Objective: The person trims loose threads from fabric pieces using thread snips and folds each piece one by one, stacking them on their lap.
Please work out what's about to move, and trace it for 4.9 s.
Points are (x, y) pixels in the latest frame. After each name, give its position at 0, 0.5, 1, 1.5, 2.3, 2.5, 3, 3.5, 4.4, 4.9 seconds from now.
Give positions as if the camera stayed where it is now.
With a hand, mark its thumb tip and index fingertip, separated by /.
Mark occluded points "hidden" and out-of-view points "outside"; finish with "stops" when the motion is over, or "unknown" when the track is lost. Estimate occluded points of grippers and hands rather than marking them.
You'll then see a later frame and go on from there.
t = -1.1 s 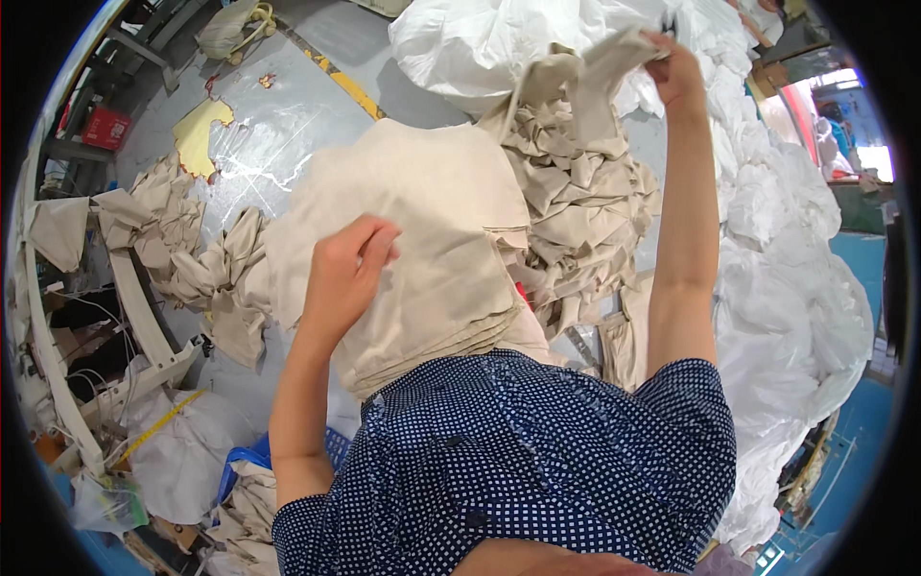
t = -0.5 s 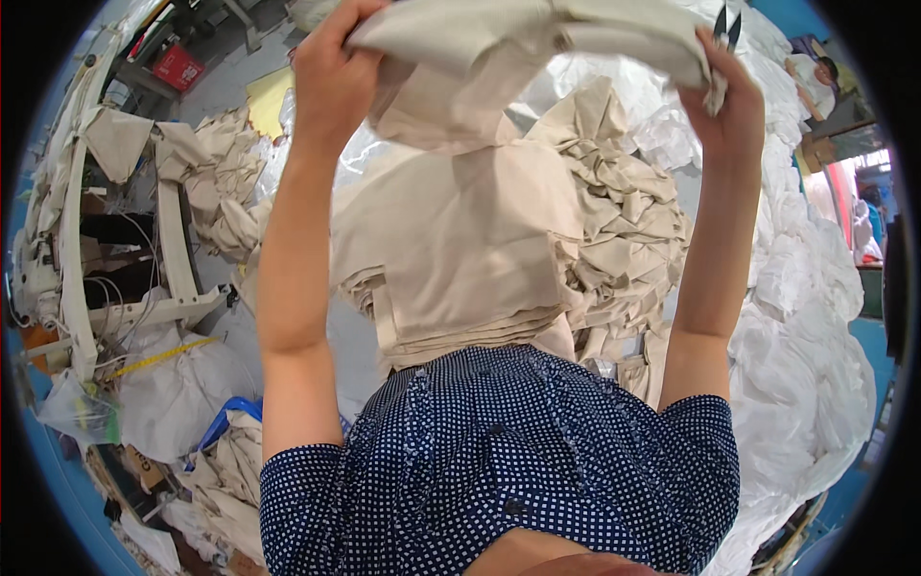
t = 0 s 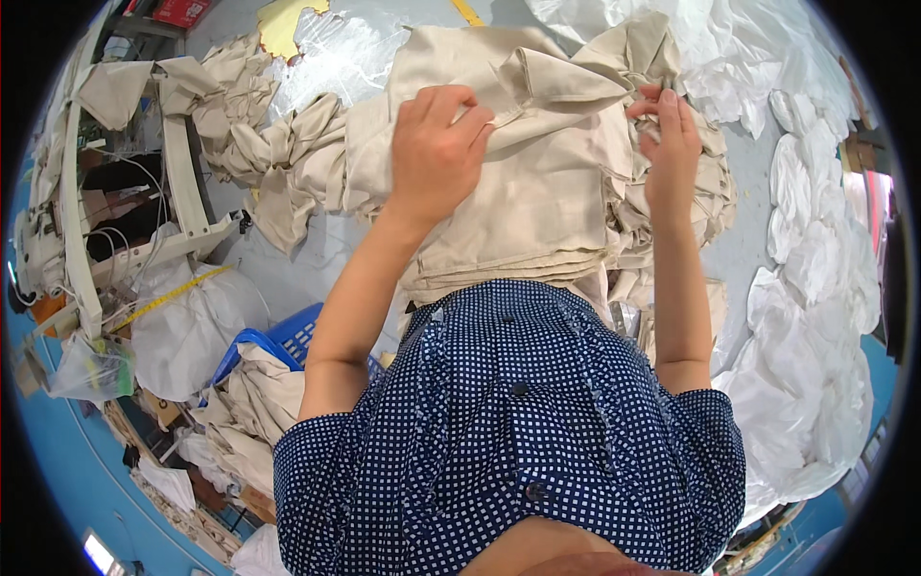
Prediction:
black thread snips: (665, 89) (551, 118) (564, 95) (552, 114) (546, 88) (539, 84) (521, 75) (521, 120) (519, 198) (587, 97)
beige fabric piece: (525, 94) (494, 84) (475, 93) (471, 95) (455, 109) (406, 121) (389, 69) (486, 117) (460, 134) (446, 129)
left hand: (483, 125)/(480, 108) (493, 128)/(493, 124) (469, 144)/(468, 128) (421, 167)/(422, 149) (402, 143)/(393, 147) (386, 100)/(382, 121) (328, 29)/(340, 20) (416, 177)/(424, 173) (424, 213)/(433, 200) (426, 206)/(429, 192)
right hand: (651, 93)/(632, 93) (554, 96)/(540, 124) (558, 85)/(552, 104) (553, 103)/(556, 133) (542, 72)/(539, 103) (466, 121)/(479, 141) (523, 68)/(511, 51) outside (522, 176)/(511, 209) (520, 163)/(512, 176)

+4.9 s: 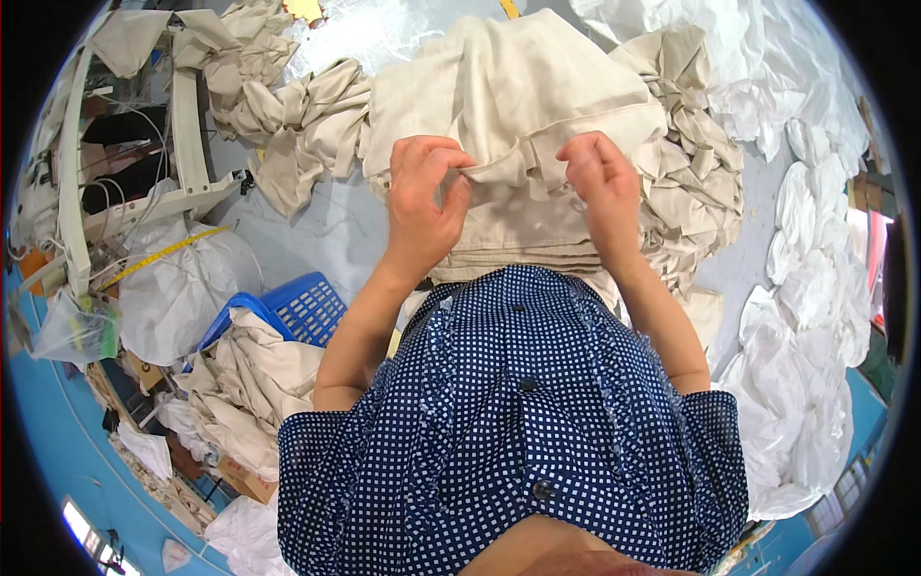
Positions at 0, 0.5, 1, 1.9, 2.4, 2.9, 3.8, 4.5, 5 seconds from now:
black thread snips: (644, 96) (741, 3) (745, 206) (721, 177) (753, 167) (820, 149) (651, 168) (501, 168) (517, 154)
beige fabric piece: (515, 98) (633, 34) (661, 64) (626, 109) (603, 123) stops
beige fabric piece: hidden hidden hidden (707, 156) (786, 88) (674, 7) (563, 103) (528, 96) (523, 90)
left hand: (462, 177)/(470, 163) outside (469, 51)/(486, 23) (627, 208)/(642, 190) (752, 130)/(745, 92) outside (631, 186)/(640, 171) (452, 139)/(464, 129) (481, 153)/(484, 143)
right hand: (565, 148)/(554, 159) (714, 3)/outside (718, 179)/(730, 163) (713, 162)/(722, 172) unknown

